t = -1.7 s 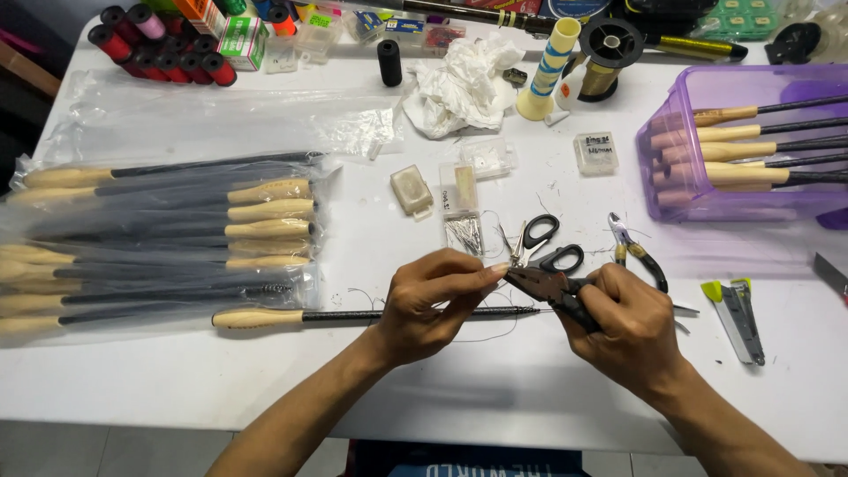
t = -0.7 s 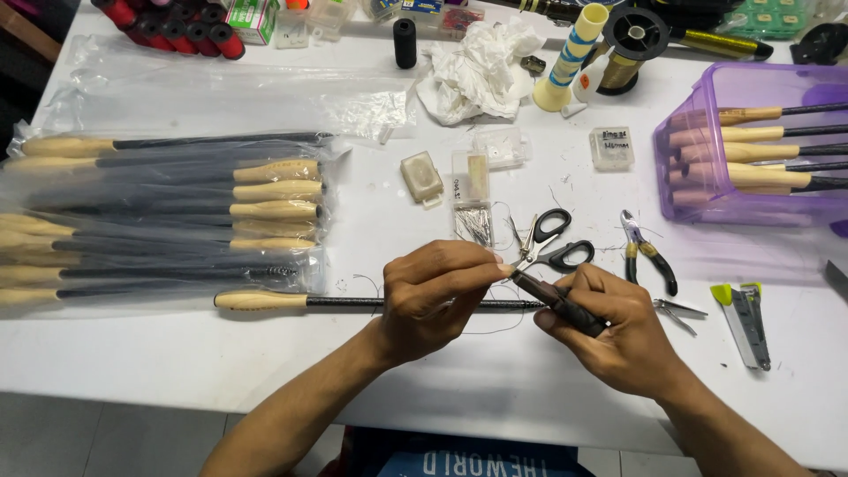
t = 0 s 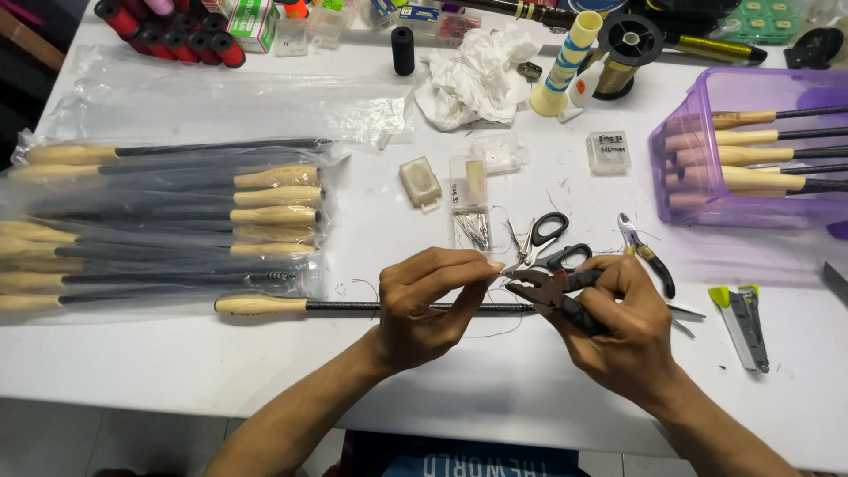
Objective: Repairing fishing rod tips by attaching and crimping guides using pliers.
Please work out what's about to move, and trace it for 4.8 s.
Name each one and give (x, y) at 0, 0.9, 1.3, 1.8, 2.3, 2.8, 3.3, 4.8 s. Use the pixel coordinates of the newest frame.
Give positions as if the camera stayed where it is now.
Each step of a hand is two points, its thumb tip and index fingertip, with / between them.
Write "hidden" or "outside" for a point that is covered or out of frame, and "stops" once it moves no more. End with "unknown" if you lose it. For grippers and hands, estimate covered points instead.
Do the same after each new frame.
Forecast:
large black-handled combination pliers: (556, 291) (553, 304) (551, 308) (546, 307) (618, 258) (601, 254) (593, 251) (555, 297)
small translucent beige plastic case: (420, 183) (420, 183) (420, 183) (420, 183) (420, 183) (420, 183) (424, 177) (458, 245)
left hand: (490, 274)/(497, 270) (489, 271)/(500, 271) (492, 273)/(505, 274) (494, 281)/(508, 279) (519, 334)/(529, 335) (519, 293)/(516, 279) (439, 175)/(410, 161) (418, 215)/(480, 197)
right hand: (543, 304)/(586, 320) (537, 321)/(561, 337) (535, 323)/(558, 339) (571, 308)/(540, 322) (641, 257)/(600, 297) (621, 250)/(596, 294) (615, 246)/(597, 294) (568, 292)/(547, 310)

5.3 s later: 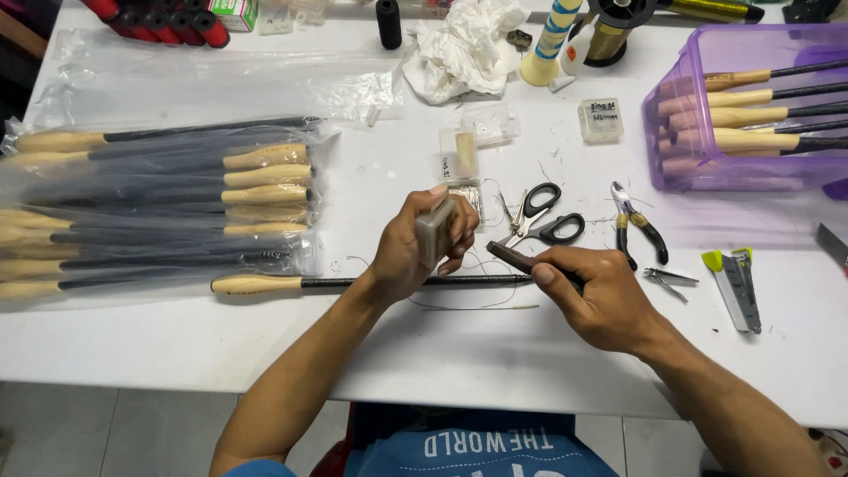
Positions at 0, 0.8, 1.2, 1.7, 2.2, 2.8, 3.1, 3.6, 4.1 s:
large black-handled combination pliers: (530, 265) (506, 286) (520, 288) (524, 250) (543, 242) (534, 260) (542, 255) stops
small translucent beige plastic case: (435, 231) (443, 258) (424, 245) (399, 228) (372, 211) stops
left hand: (437, 188)/(457, 232) (453, 216)/(460, 251) (483, 228)/(478, 253) (404, 176)/(398, 183) (468, 201)/(451, 189) (487, 233)/(493, 223) stops
right hand: (537, 263)/(526, 284) (508, 283)/(511, 303) (491, 284)/(508, 302) (520, 249)/(528, 256) (530, 255)/(570, 275) (519, 279)/(548, 309) (522, 272)/(559, 286) (544, 248)/(570, 278) (544, 244)/(573, 276)

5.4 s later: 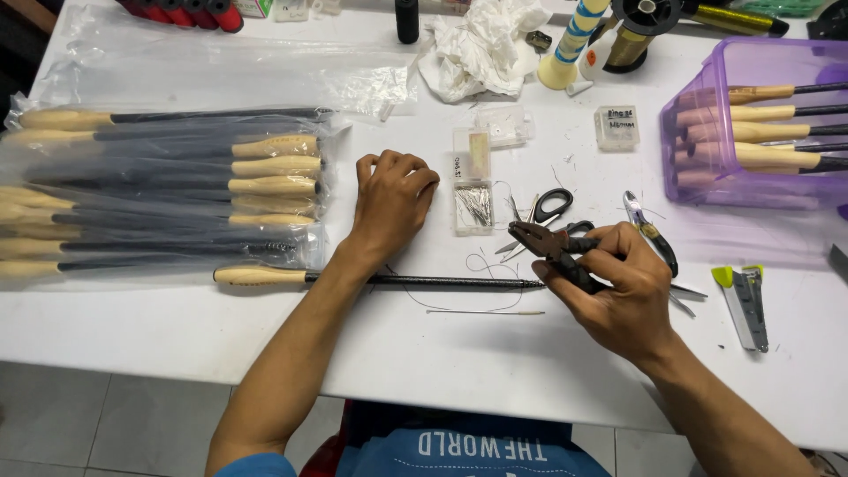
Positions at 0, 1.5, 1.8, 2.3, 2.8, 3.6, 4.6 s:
large black-handled combination pliers: (559, 252) (626, 229) stops
black-handled scissors: (550, 217) (550, 217) (550, 217) (568, 246) (620, 152) (628, 154) (628, 154)
left hand: (429, 184)/(434, 182) (461, 202)/(463, 192) (474, 220)/(476, 212) (470, 217)/(471, 209) (468, 211)/(469, 203) (427, 192)/(432, 178) (427, 206)/(429, 197)
right hand: (548, 264)/(572, 277) (593, 223)/(579, 209) (581, 244)/(551, 214) (593, 255)/(574, 231) (615, 184)/(636, 165) (586, 194)/(597, 187) (473, 206)/(481, 210)

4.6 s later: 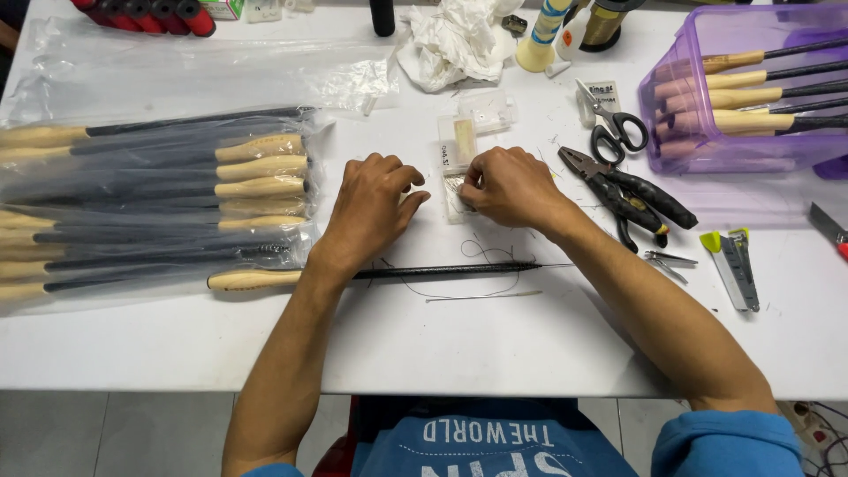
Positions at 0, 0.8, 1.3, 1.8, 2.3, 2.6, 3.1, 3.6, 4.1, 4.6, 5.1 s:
thin metal needle with pale tip: (484, 297) (484, 297) (484, 297) (484, 297) (485, 300) (486, 302) (485, 316) (508, 255) (501, 214) (508, 218) (521, 224)
tiny metal wire pin: hidden hidden hidden hidden hidden (473, 170) (528, 184) (551, 195) (546, 191) (533, 209) (542, 215)
left hand: (419, 194)/(420, 185) (502, 290)/(505, 286) (510, 302)/(520, 299) (507, 300)/(515, 298) (499, 308)/(511, 302) (499, 316)/(505, 305) (505, 320)/(506, 308) (518, 257)/(513, 249) (501, 219)/(501, 215) (511, 223)/(519, 207) (523, 231)/(531, 212)
right hand: (465, 191)/(473, 195) (469, 195)/(474, 197) (473, 184)/(474, 190) (473, 180)/(473, 186) (475, 183)/(473, 182) (483, 175)/(480, 170) (539, 186)/(534, 186) (566, 186)/(562, 182) (554, 195)/(553, 181) (541, 216)/(547, 201) (549, 216)/(569, 220)

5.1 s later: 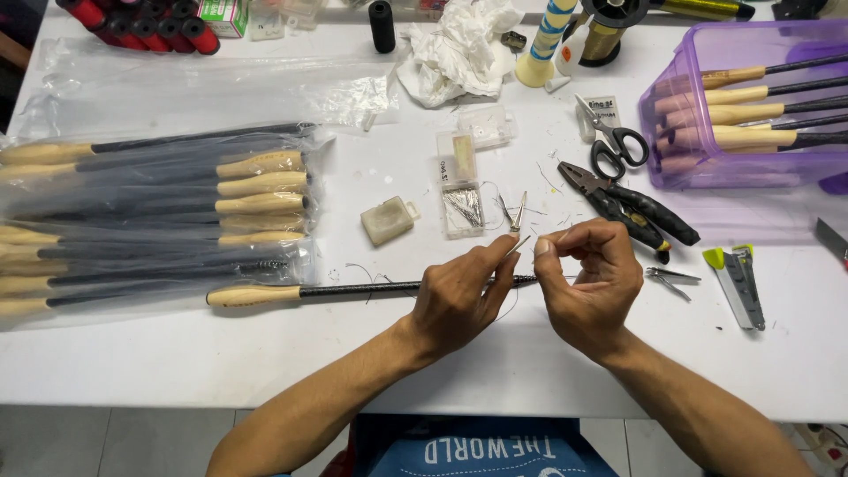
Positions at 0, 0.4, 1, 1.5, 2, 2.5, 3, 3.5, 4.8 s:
large black-handled combination pliers: (617, 204) (617, 204) (617, 204) (617, 204) (617, 204) (617, 204) (617, 204) (617, 204) (588, 230)
thin metal needle with pale tip: (510, 252) (515, 252) (494, 236) (494, 237) (515, 256) (514, 255) (510, 254) (482, 234) (470, 239)
tiny metal wire pin: (534, 238) (538, 241) (546, 246) hidden hidden hidden hidden hidden (488, 233)
left hand: (514, 256)/(522, 238) (511, 259)/(530, 241) (491, 243)/(503, 221) (489, 249)/(501, 225) (504, 268)/(530, 254) (507, 265)/(530, 253) (502, 264)/(524, 249) (483, 246)/(495, 233) (471, 251)/(472, 232)
right hand: (541, 240)/(561, 245) (533, 244)/(552, 254) (564, 238)/(575, 239) (550, 242)/(557, 237) (526, 261)/(521, 238) (526, 258)/(519, 243) (530, 254)/(516, 256) (554, 207)/(539, 200) (561, 253)/(610, 203)

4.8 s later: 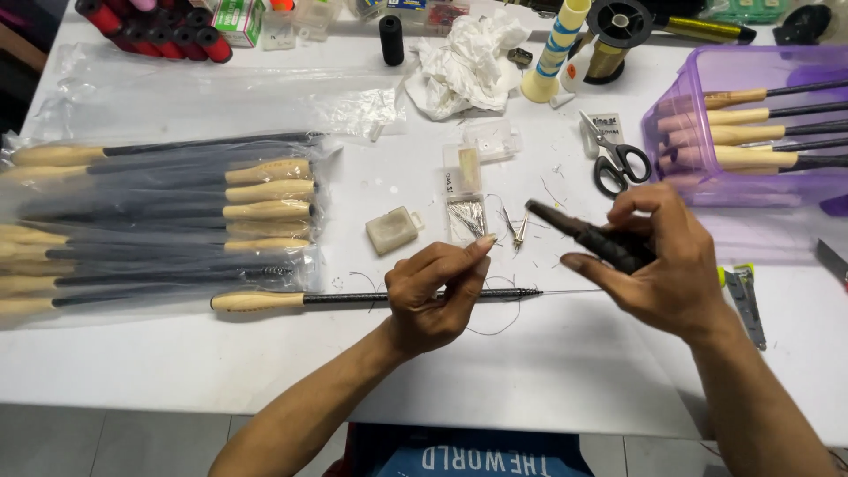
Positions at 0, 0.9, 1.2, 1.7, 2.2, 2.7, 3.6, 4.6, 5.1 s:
large black-handled combination pliers: (599, 241) (572, 280) (575, 283) (581, 286) (571, 280) (568, 300) (569, 297) (566, 296) (601, 276)
thin metal needle with pale tip: (482, 246) (501, 260) (507, 264) hidden hidden hidden hidden hidden hidden
tiny metal wire pin: (500, 241) (518, 254) hidden hidden hidden hidden hidden hidden hidden
left hand: (481, 259)/(484, 240) (499, 271)/(508, 258) (502, 278)/(514, 263) (503, 276)/(520, 262) (506, 270)/(511, 261) (502, 271)/(510, 269) (501, 269)/(509, 267) (508, 275)/(524, 272) (522, 330)/(530, 330)
right hand: (569, 263)/(619, 215) (553, 304)/(587, 306) (553, 309)/(592, 308) (574, 289)/(624, 308) (578, 272)/(622, 309) (552, 323)/(576, 330) (547, 317)/(574, 327) (574, 301)/(551, 293) (610, 265)/(584, 285)

